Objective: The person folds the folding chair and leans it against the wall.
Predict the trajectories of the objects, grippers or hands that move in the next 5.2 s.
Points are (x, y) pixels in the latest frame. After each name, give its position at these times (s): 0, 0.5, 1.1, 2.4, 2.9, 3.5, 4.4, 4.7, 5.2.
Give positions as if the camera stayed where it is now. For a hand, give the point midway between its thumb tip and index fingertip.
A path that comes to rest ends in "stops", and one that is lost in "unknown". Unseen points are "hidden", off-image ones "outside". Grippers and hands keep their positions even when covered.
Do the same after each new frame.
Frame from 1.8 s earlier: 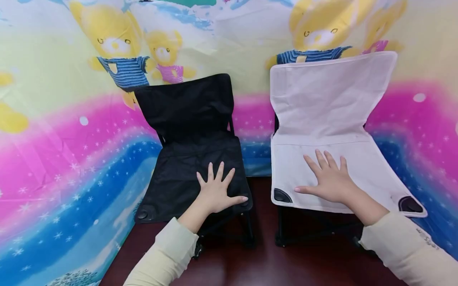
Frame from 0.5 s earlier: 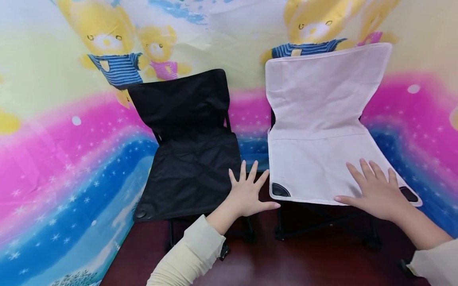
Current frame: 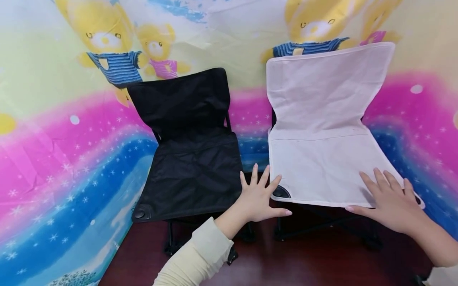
right hand: (359, 187) (367, 192) (375, 196) (394, 198) (403, 196) (408, 195) (403, 195) (405, 191) (398, 187)

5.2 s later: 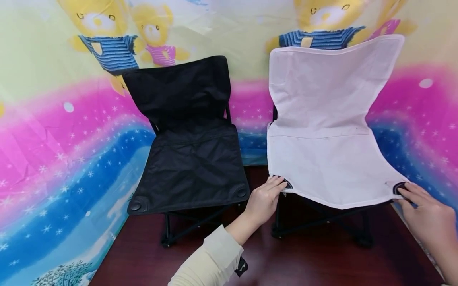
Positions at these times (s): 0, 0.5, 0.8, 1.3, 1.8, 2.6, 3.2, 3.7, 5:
left hand: (286, 187) (288, 185) (288, 185) (288, 183) (290, 181) (292, 178) (293, 175) (294, 174) (295, 170)
right hand: (405, 189) (403, 188) (401, 185) (398, 183) (397, 180) (391, 175) (384, 172) (382, 171) (373, 166)

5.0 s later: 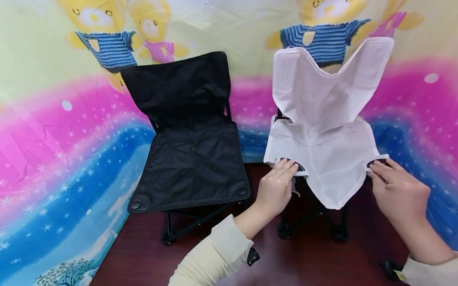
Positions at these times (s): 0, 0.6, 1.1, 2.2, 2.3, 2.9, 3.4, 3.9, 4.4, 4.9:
right hand: (377, 166) (372, 163) (368, 161) (360, 159) (358, 158) (351, 156) (346, 155) (343, 154) (339, 154) (337, 155)

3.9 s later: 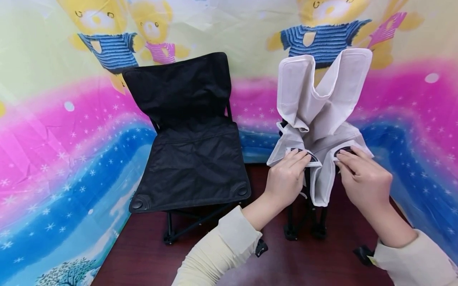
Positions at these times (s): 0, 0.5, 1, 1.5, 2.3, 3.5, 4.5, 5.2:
right hand: (343, 154) (339, 155) (337, 155) (334, 154) (335, 155) (349, 166) (341, 189) (337, 196)

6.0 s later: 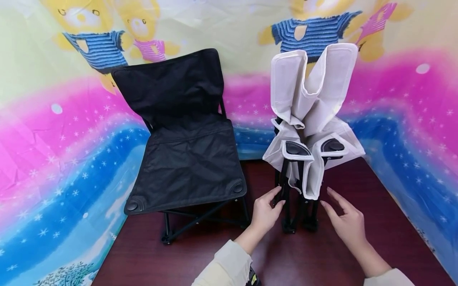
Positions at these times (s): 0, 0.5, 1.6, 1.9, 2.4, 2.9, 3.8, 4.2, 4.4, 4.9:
white folding chair: (311, 134) (311, 134) (311, 134) (310, 135) (311, 135) (309, 132) (306, 128) (304, 125) (304, 124) (303, 121)
left hand: (285, 194) (287, 198) (290, 201) (293, 201) (293, 201) (292, 197) (289, 193) (288, 189) (288, 187) (289, 183)
right hand: (330, 198) (329, 202) (322, 200) (320, 199) (320, 201) (319, 198) (317, 194) (315, 191) (315, 189) (315, 184)

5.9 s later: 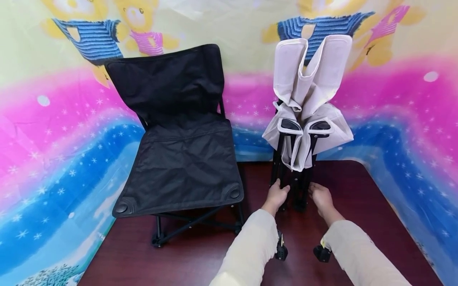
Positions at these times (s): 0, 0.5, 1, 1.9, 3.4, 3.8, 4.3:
left hand: (287, 181) (285, 178) (286, 178) (277, 181) (283, 187) (273, 191) (250, 192)
right hand: (316, 186) (312, 183) (313, 182) (309, 188) (305, 189) (302, 190) (297, 193)

